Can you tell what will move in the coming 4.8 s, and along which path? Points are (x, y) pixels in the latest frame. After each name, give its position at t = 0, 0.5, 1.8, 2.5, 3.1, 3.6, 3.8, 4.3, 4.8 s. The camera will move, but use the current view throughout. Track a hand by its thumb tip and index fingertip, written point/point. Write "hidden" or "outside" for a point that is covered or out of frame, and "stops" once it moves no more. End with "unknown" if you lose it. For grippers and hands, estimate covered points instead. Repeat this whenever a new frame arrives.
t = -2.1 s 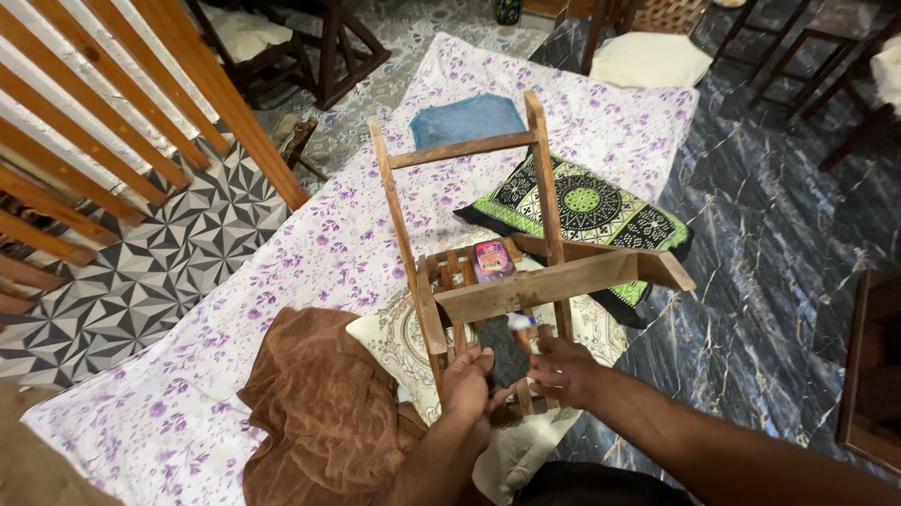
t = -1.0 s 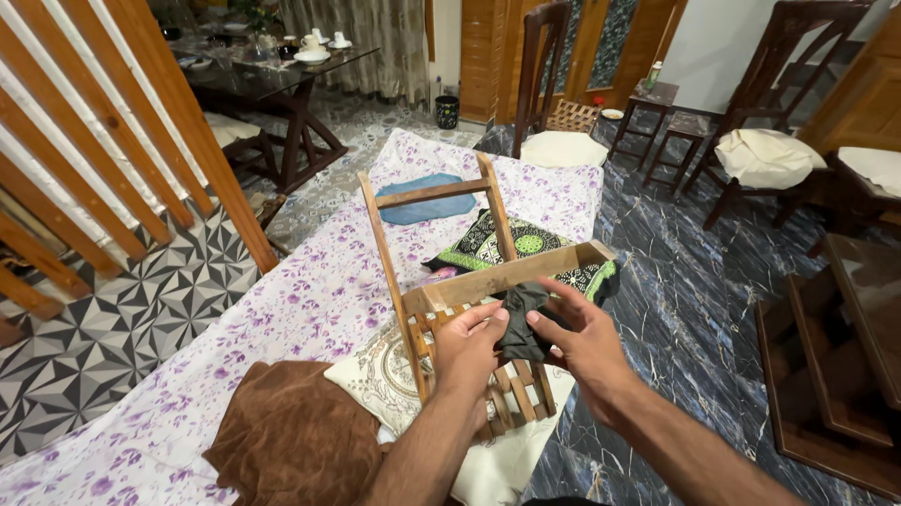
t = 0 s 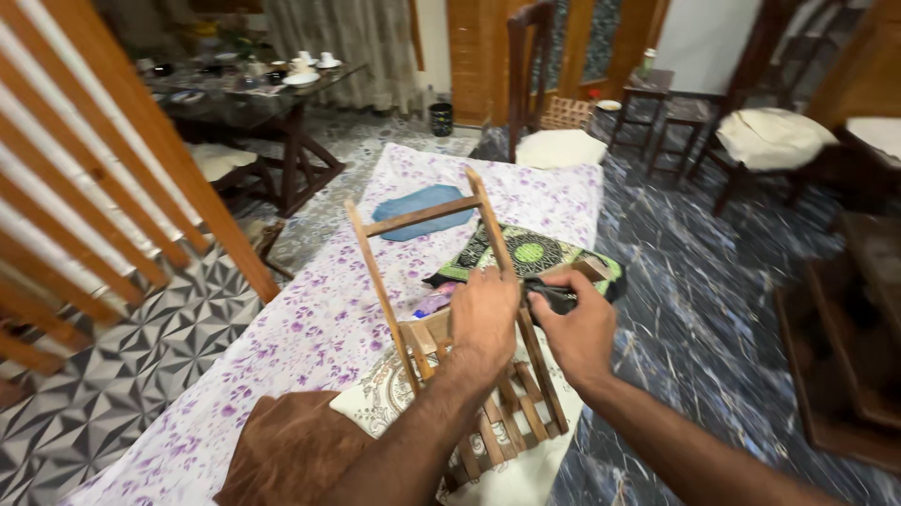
dark grey sanding cloth: (550, 294) (539, 298) (539, 294) (539, 299) (533, 284) (529, 289) (553, 279) (543, 267) (543, 264)
left hand: (499, 310)/(500, 277) (498, 310)/(505, 283) (500, 307)/(500, 289) (505, 305)/(502, 288) (501, 309)/(501, 298) (495, 311)/(499, 289) (493, 307)/(498, 290) (493, 303)/(498, 289) (495, 300)/(501, 283)
right hand: (535, 294)/(547, 285) (525, 300)/(534, 282) (538, 299)/(534, 285) (548, 313)/(540, 295) (532, 282)/(524, 272) (540, 296)/(534, 285) (562, 282)/(555, 274) (551, 268)/(543, 262) (545, 264)/(542, 258)

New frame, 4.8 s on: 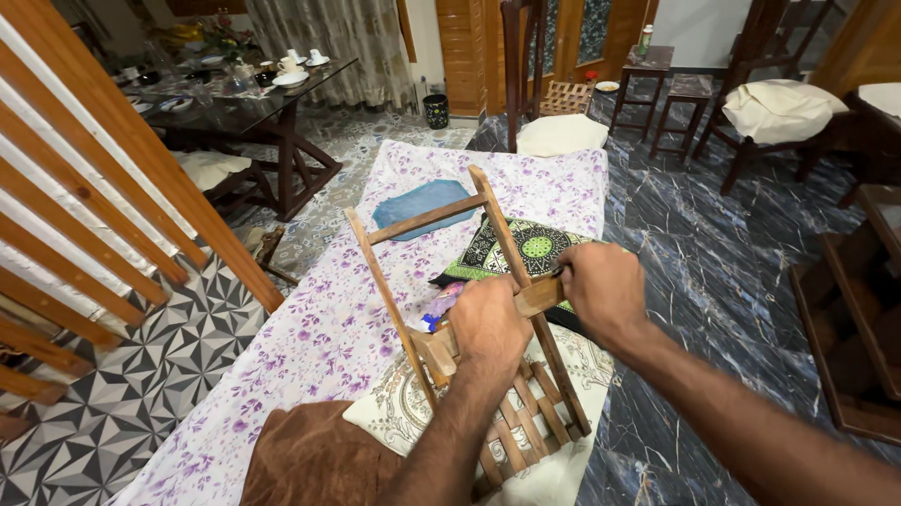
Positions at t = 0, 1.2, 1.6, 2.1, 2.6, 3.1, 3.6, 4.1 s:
dark grey sanding cloth: (562, 267) (550, 289) (553, 292) (537, 283) (527, 289) (538, 298) (529, 311) (535, 316)
left hand: (512, 308)/(518, 289) (513, 315)/(514, 299) (513, 313)/(512, 296) (510, 312)/(511, 293) (512, 316)/(510, 299) (516, 311)/(511, 297) (515, 314)/(513, 290) (490, 334)/(486, 309)
right hand: (563, 267)/(560, 261) (564, 291)/(554, 282) (566, 299)/(554, 287) (547, 287)/(538, 276) (537, 290)/(529, 277) (543, 303)/(537, 294) (531, 326)/(523, 310) (534, 330)/(530, 313)

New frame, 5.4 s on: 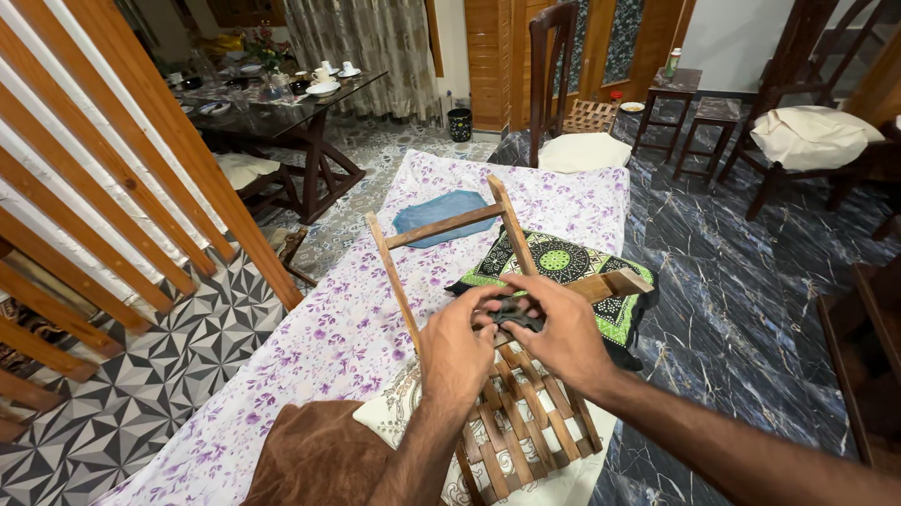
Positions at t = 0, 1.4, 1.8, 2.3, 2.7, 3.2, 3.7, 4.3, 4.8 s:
dark grey sanding cloth: (512, 312) (493, 336) (489, 360) (504, 337) (491, 327) (587, 300) (580, 361) (564, 367) (565, 369)
small wooden slatted chair: (493, 326) (471, 345) (471, 343) (470, 339) (477, 337) (484, 341) (494, 333) stops
left hand: (491, 329)/(496, 289) (425, 312)/(417, 286) (425, 315)/(415, 290) (422, 321)/(410, 295) (424, 321)/(416, 296) (428, 319)/(422, 294) (496, 343)/(471, 326) (481, 334)/(487, 330) (480, 351)/(487, 343)
right hand: (506, 330)/(504, 277) (502, 343)/(493, 330) (488, 367)/(483, 356) (517, 344)/(501, 337) (500, 333)/(486, 329) (588, 304)/(580, 298) (582, 341)/(572, 332) (560, 332)/(557, 329) (554, 344)/(557, 333)

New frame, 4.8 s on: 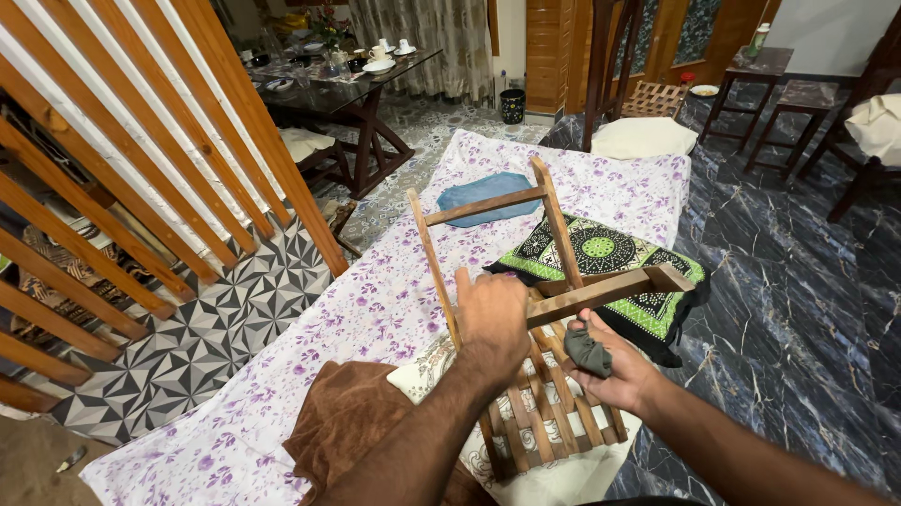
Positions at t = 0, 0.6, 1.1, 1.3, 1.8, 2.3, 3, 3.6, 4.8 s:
dark grey sanding cloth: (587, 353) (578, 334) (576, 329) (579, 338) (572, 363) (542, 354) (502, 324) (495, 335) (503, 329)
small wooden slatted chair: (518, 312) (515, 311) (516, 312) (517, 312) (510, 311) (506, 315) stops
left hand: (503, 323)/(511, 317) (493, 323)/(495, 291) (493, 318)/(499, 301) (497, 325)/(503, 300) (555, 329)/(541, 309) (519, 309)/(530, 296) (450, 291)/(456, 268) (446, 291)/(445, 268) (462, 295)/(460, 276)
right hand: (578, 328)/(583, 317) (556, 268)/(552, 315) (565, 290)/(559, 310) (562, 293)/(566, 323) (593, 305)/(571, 331) (542, 334)/(527, 348) (506, 341)/(495, 321) (495, 352)/(486, 330) (507, 341)/(499, 323)

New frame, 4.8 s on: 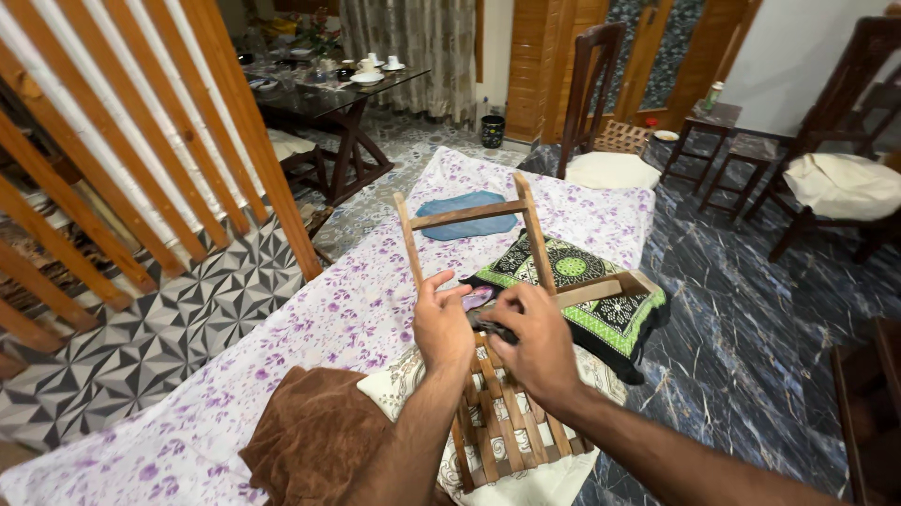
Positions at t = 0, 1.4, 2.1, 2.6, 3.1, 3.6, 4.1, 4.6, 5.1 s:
dark grey sanding cloth: (491, 326) (511, 307) (530, 313) (553, 301) (528, 312) (494, 336) (496, 342) (506, 325) (538, 318)
left hand: (451, 294)/(449, 276) (459, 300)/(471, 287) (488, 302)/(486, 301) (492, 289)/(488, 289) (477, 294)/(485, 281) (465, 286)/(472, 272) (471, 289)/(475, 277) (491, 298)/(479, 280) (507, 344)/(485, 291)
right hand: (494, 338)/(488, 320) (517, 315)/(508, 292) (528, 323)/(524, 293) (553, 311)/(549, 287) (537, 318)/(530, 296) (496, 346)/(489, 328) (497, 346)/(490, 329) (512, 331)/(505, 312) (548, 326)/(538, 308)

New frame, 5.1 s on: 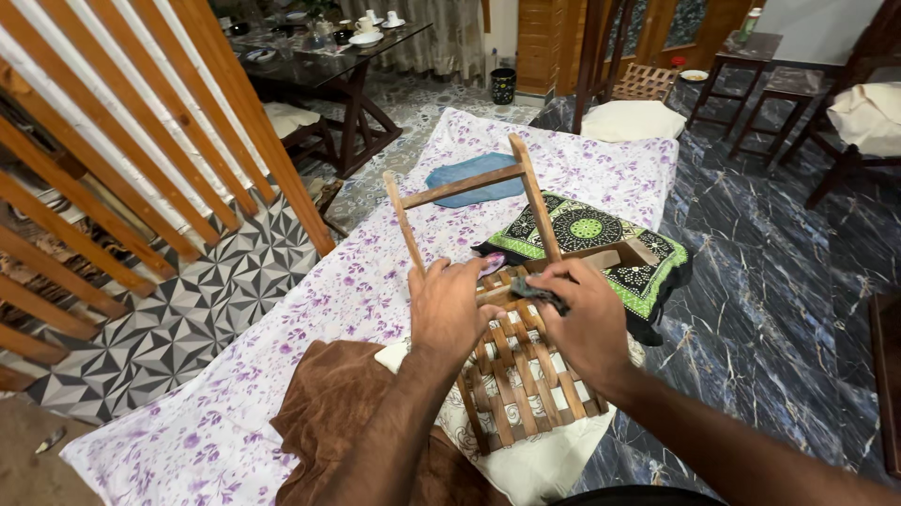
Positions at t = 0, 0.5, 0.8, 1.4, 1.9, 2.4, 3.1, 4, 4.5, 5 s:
dark grey sanding cloth: (536, 291) (565, 280) (553, 271) (576, 274) (583, 266) (577, 268) (537, 305) (563, 300) (558, 309) (561, 321)
small wooden slatted chair: (496, 291) (500, 285) (500, 284) (494, 287) (492, 286) (488, 287) (493, 285) (498, 280) (499, 275) (500, 271)
left hand: (504, 317)/(482, 264) (511, 312)/(491, 254) (510, 314)/(496, 249) (510, 316)/(485, 241) (506, 314)/(486, 240) (502, 315)/(480, 244) (516, 313)/(490, 301) (507, 310)/(487, 299) (489, 306)/(491, 279) (560, 335)/(535, 278)
right hand: (547, 299)/(535, 281) (560, 289)/(554, 268) (557, 276)/(554, 256) (568, 286)/(565, 268) (588, 288)/(586, 263) (576, 280)/(573, 257) (529, 305)/(526, 283) (555, 261)/(551, 275) (553, 270)/(545, 294) (570, 302)/(549, 309)

